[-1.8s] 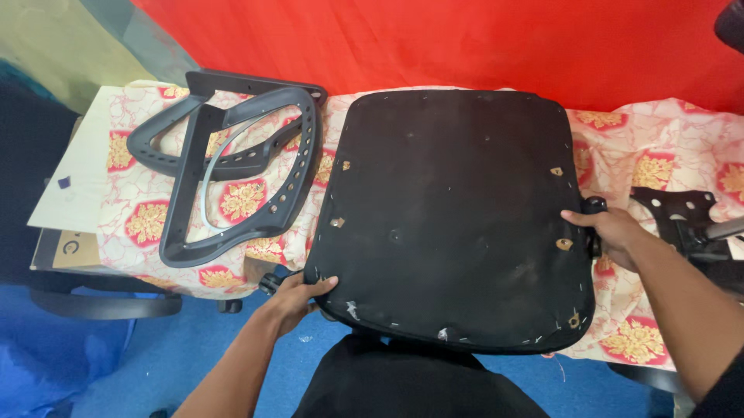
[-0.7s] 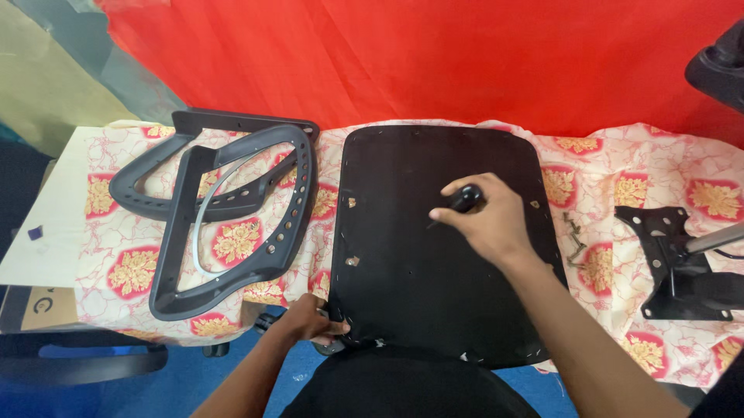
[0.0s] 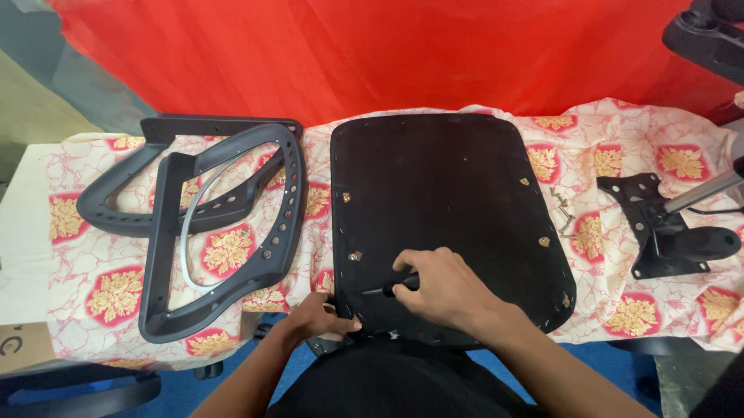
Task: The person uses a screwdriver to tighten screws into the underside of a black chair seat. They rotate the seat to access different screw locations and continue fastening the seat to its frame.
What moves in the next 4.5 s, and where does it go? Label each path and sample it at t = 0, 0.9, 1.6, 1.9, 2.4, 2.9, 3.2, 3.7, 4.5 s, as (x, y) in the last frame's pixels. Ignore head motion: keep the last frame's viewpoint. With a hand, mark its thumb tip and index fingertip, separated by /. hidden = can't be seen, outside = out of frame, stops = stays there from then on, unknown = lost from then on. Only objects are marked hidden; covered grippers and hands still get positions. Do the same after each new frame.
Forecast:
black-handled screwdriver: (399, 284) (392, 307) (394, 309) (373, 317) (368, 308) (362, 299) (362, 307) (363, 319) (368, 305)
right hand: (398, 291)/(400, 275) (400, 316)/(392, 303) (402, 319)/(396, 309) (382, 313)/(388, 309) (366, 321)/(367, 317) (355, 307)/(370, 300) (355, 319)/(370, 309) (371, 333)/(359, 321) (365, 312)/(369, 292)

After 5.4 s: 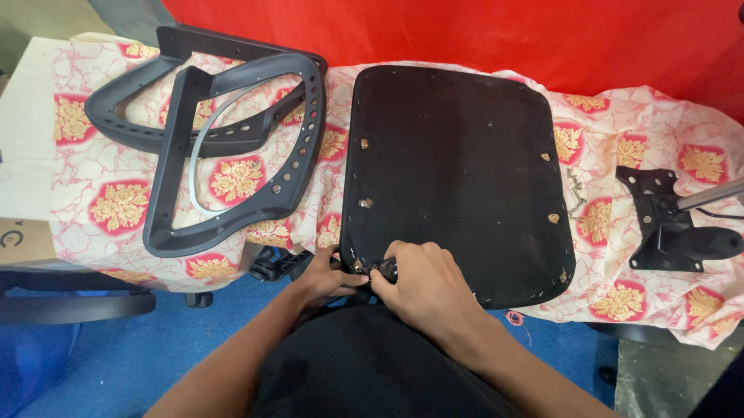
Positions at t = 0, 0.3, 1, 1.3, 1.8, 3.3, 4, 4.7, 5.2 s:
black-handled screwdriver: (384, 269) (377, 271) (369, 257) (372, 255) (375, 260) (372, 245) (377, 250) (379, 259) (373, 251)
left hand: (363, 280)/(346, 250) (362, 280)/(347, 250) (362, 277)/(349, 254) (357, 276)/(337, 239) (359, 281)/(350, 272) (357, 279)/(353, 269) (357, 280)/(351, 270) (358, 282)/(362, 259) (358, 279)/(360, 265)
right hand: (375, 274)/(390, 271) (377, 282)/(382, 264) (365, 266)/(367, 250) (354, 270)/(342, 250) (368, 281)/(360, 248) (374, 254)/(363, 235) (369, 256)/(364, 243) (364, 266)/(361, 252) (361, 260)/(354, 243)

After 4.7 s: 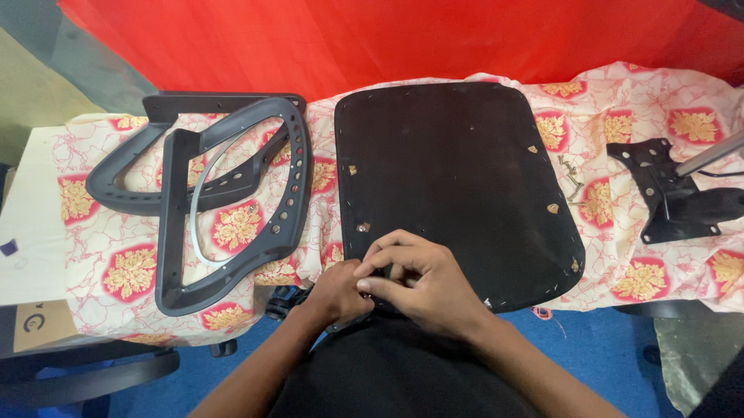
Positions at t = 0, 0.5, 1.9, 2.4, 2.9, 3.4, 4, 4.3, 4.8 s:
black-handled screwdriver: (379, 275) (372, 268) (372, 260) (380, 260) (373, 262) (375, 259) (375, 262) (375, 256) (370, 262)
left hand: (368, 297)/(368, 273) (368, 294)/(368, 280) (367, 291)/(363, 278) (372, 286)/(372, 280) stops
right hand: (365, 285)/(360, 271) (361, 279)/(352, 263) (359, 269)/(352, 254) (369, 271)/(363, 260) (363, 266)/(354, 252) (366, 266)/(361, 252) (364, 270)/(354, 257) (375, 255)/(362, 250) (370, 269)/(358, 252)

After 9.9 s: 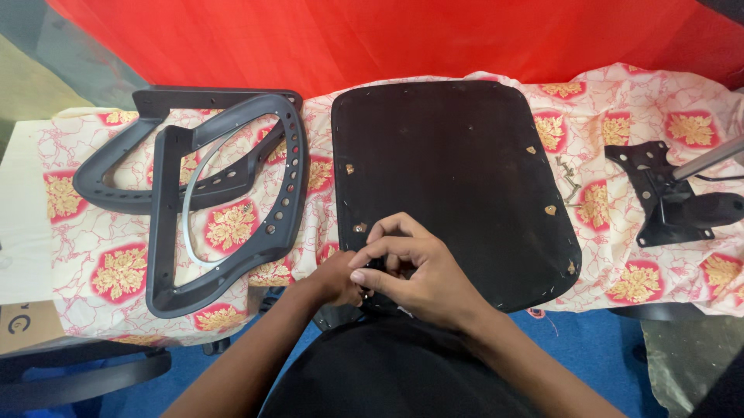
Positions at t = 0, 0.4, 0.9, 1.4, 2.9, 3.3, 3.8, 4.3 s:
black-handled screwdriver: (372, 268) (364, 269) (365, 266) (366, 270) (372, 271) (364, 268) (359, 281) (366, 295)
left hand: (360, 303)/(368, 289) (363, 303)/(374, 277) (364, 304)/(369, 286) (366, 306)/(374, 282) (363, 309)/(370, 286) (360, 309)/(372, 283) (366, 277)/(372, 265) (368, 290)/(375, 284)
right hand: (360, 277)/(355, 264) (365, 275)/(351, 258) (366, 269)/(349, 254) (365, 270)/(349, 258) (362, 285)/(355, 270) (360, 282)/(345, 261) (363, 299)/(333, 277) (367, 312)/(346, 285)

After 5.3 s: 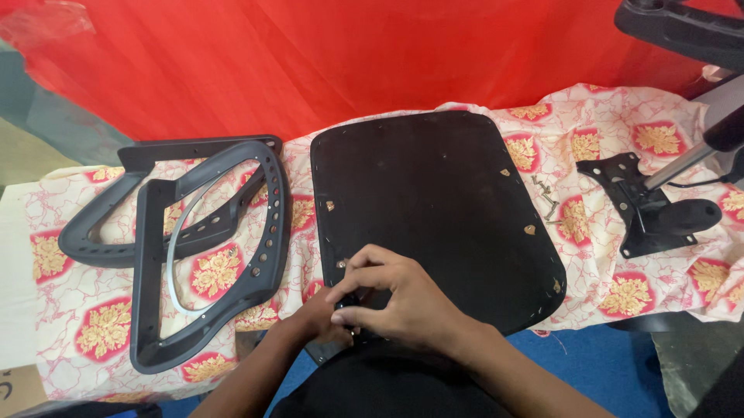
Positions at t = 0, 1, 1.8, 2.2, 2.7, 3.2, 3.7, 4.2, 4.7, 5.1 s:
left hand: (349, 342)/(355, 325) (351, 332)/(347, 324) (348, 326)/(353, 322) (356, 327)/(347, 324) (349, 324)/(348, 316) (359, 329)/(349, 314) (359, 324)/(341, 326) (356, 330)/(356, 323) (350, 331)/(355, 321) (349, 325)/(346, 315)

